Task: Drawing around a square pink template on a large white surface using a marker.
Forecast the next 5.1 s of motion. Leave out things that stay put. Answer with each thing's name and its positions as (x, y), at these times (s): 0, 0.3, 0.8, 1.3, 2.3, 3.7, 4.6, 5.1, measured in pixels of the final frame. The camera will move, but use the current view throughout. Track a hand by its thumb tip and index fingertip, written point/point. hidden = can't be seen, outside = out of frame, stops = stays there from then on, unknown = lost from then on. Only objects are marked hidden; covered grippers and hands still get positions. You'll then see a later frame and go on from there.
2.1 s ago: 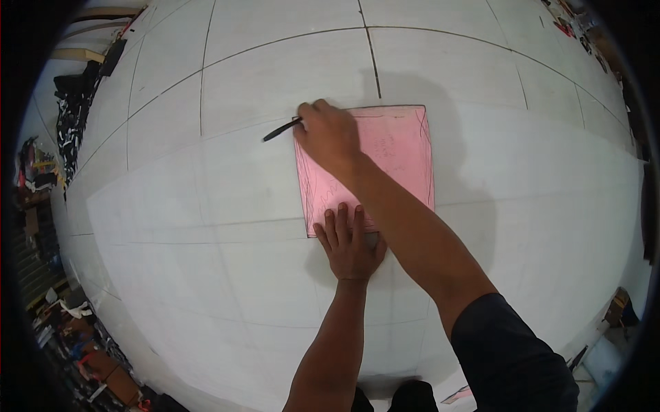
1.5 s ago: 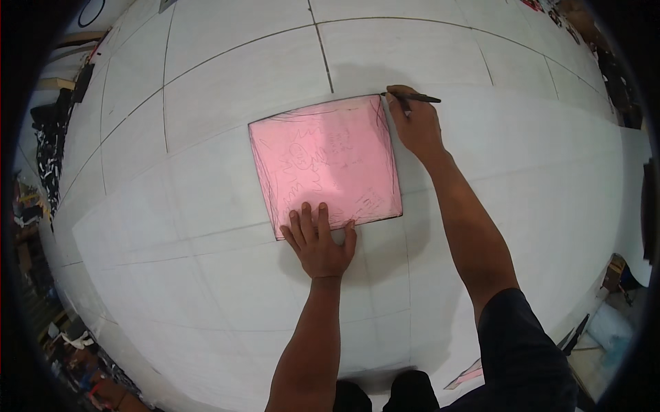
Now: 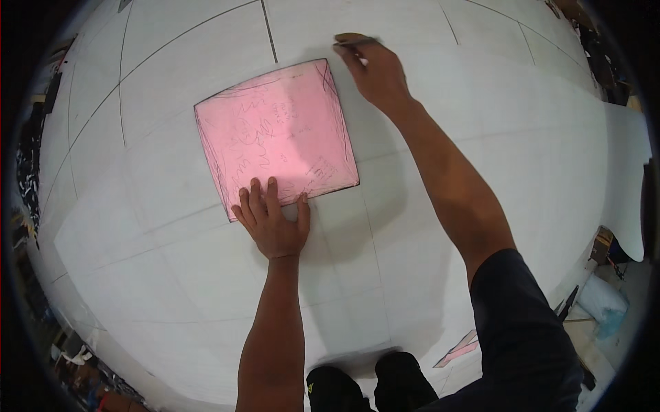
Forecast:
large pink square template: (277, 137) (277, 137) (274, 140) (325, 344) (330, 362) (403, 353) stops
black marker pen: (356, 41) (424, 268) (408, 308) (412, 296) (368, 352) (406, 394) (469, 332) (491, 306)
left hand: (298, 194)/(271, 176) (298, 194)/(271, 176) (283, 189)/(259, 168) (349, 358)/(333, 352) (350, 368)/(326, 371) outside (323, 411)/(306, 409) (337, 391)/(320, 385)
right hand: (338, 49)/(340, 43) (412, 255)/(416, 247) (401, 300)/(407, 295) (407, 287)/(413, 279) (360, 354)/(357, 347) (401, 399)/(405, 392) (465, 334)/(469, 329) (484, 305)/(490, 303)

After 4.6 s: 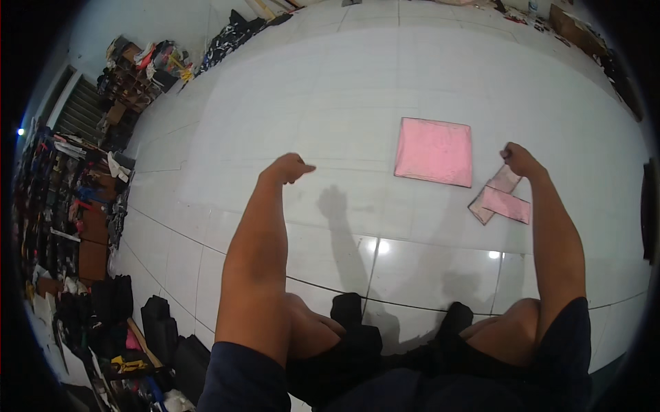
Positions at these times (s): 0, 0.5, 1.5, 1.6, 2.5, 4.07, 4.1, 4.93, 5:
large pink square template: (434, 151) (434, 151) (434, 151) (434, 151) (434, 151) (452, 208) stops
black marker pen: (506, 156) (535, 171) (521, 148) (522, 141) (494, 219) (481, 246) (481, 245) (491, 247) (491, 246)
long faded pink strip template: (496, 193) (496, 193) (496, 193) (496, 193) (516, 195) (549, 212) stops
short pink rectangular template: (506, 205) (506, 205) (506, 205) (506, 205) (527, 214) (559, 227) stops
left hand: (315, 166)/(300, 169) (350, 158)/(338, 157) (292, 169)/(283, 167) (298, 169)/(287, 165) (356, 255)/(363, 227) (413, 226)/(418, 194) (414, 226)/(419, 193) (411, 234)/(416, 193) (411, 233)/(416, 192)
right hand: (500, 149)/(505, 151) (525, 166)/(532, 167) (513, 146)/(522, 146) (514, 139)/(523, 140) (487, 212)/(493, 197) (473, 238)/(483, 224) (472, 238)/(482, 224) (482, 241)/(490, 225) (482, 240)/(489, 225)

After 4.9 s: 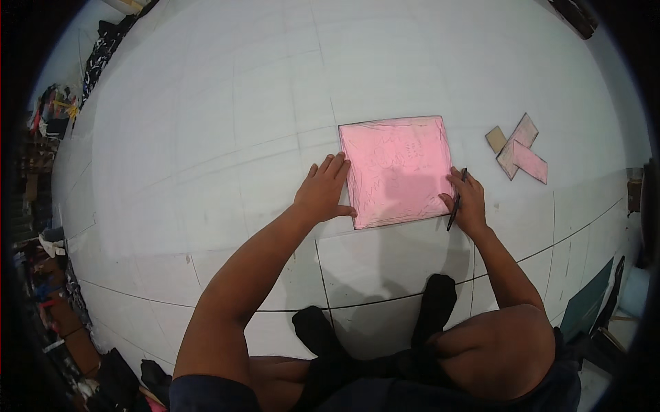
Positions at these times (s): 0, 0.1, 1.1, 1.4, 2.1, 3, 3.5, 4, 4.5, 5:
black marker pen: (456, 200) (456, 199) (468, 192) (468, 192) (467, 190) (470, 192) (428, 143) (367, 119) (442, 115) (461, 114)
right hand: (442, 194)/(449, 174) (442, 193)/(448, 174) (452, 187)/(461, 166) (452, 187)/(462, 167) (450, 186)/(461, 166) (452, 188)/(463, 165) (410, 130)/(406, 119) (345, 123)/(347, 123) (420, 113)/(422, 116) (445, 109)/(445, 113)

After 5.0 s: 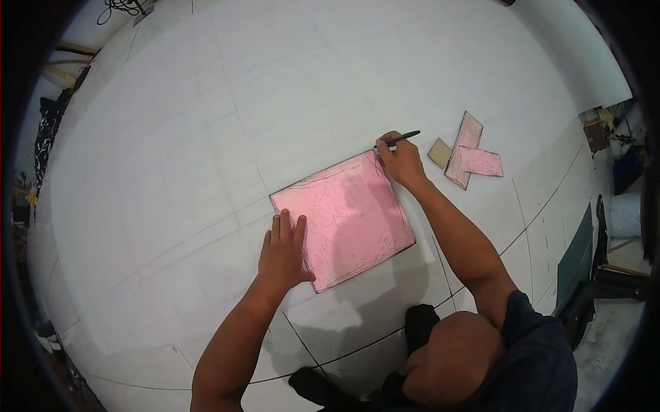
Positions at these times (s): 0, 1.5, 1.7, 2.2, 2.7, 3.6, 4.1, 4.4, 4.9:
black marker pen: (398, 139) (354, 285) (401, 258) (439, 239) (331, 295) (379, 160) (426, 252) (426, 250) (388, 175)
left hand: (310, 275)/(300, 214) (310, 270)/(302, 207) (305, 272)/(297, 208) (304, 272)/(297, 210) (299, 273)/(291, 211) stops
right hand: (380, 139)/(381, 142) (340, 291)/(333, 283) (382, 265)/(379, 256) (419, 239)/(420, 234) (334, 291)/(328, 285) (379, 159)/(375, 150) (418, 246)/(416, 240) (419, 248)/(416, 240) (390, 187)/(392, 185)

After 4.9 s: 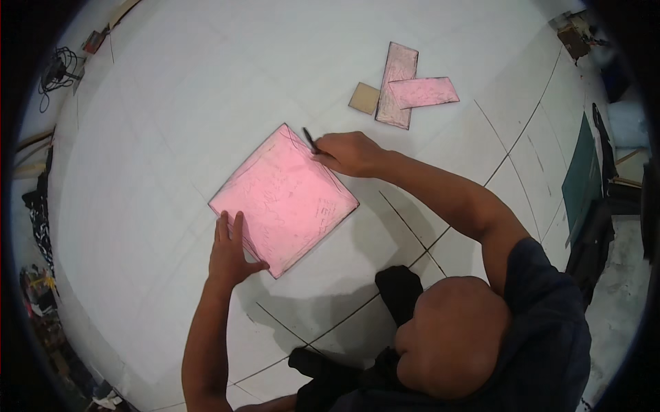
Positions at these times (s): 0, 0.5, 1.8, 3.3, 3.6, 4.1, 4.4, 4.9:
large pink square template: (284, 200) (284, 200) (284, 200) (233, 133) (235, 133) (233, 132) (229, 133) (227, 132)
black marker pen: (311, 143) (312, 161) (101, 106) (283, 129) (288, 126) (291, 126) (289, 109) (305, 105)
left hand: (262, 264)/(236, 209) (266, 261)/(239, 208) (262, 302)/(238, 276) (199, 208)/(182, 199) (220, 186)/(201, 161) (222, 189)/(199, 162) (217, 197)/(193, 168) (212, 195)/(190, 165)
right hand: (316, 155)/(321, 150) (303, 162)/(297, 150) (92, 129)/(97, 110) (271, 136)/(262, 117) (275, 135)/(267, 116) (277, 135)/(270, 117) (278, 124)/(271, 107) (289, 118)/(288, 97)

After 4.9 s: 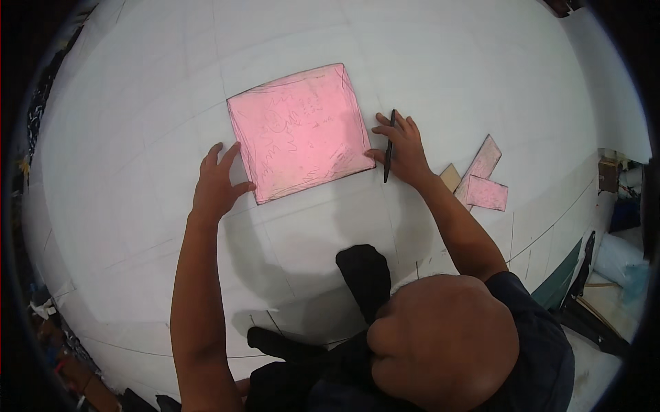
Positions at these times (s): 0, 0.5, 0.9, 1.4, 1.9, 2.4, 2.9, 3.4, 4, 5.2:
black marker pen: (390, 146) (390, 149) (396, 140) (261, 75) (249, 87) (363, 56) (369, 57) (220, 100) (371, 60) (386, 177)
left hand: (250, 185)/(237, 141) (257, 183)/(255, 137) (286, 157)/(264, 116) (284, 161)/(266, 110) (283, 162)/(263, 106) (282, 163)/(273, 104) (282, 164)/(274, 104) (279, 167)/(268, 113) unknown
right hand: (368, 150)/(376, 127) (369, 153)/(375, 130) (377, 142)/(380, 121) (245, 82)/(245, 81) (234, 92)/(237, 93) (345, 55)/(345, 61) (353, 55)/(355, 59) (239, 103)/(243, 92) (353, 60)/(357, 58) (380, 175)/(378, 163)

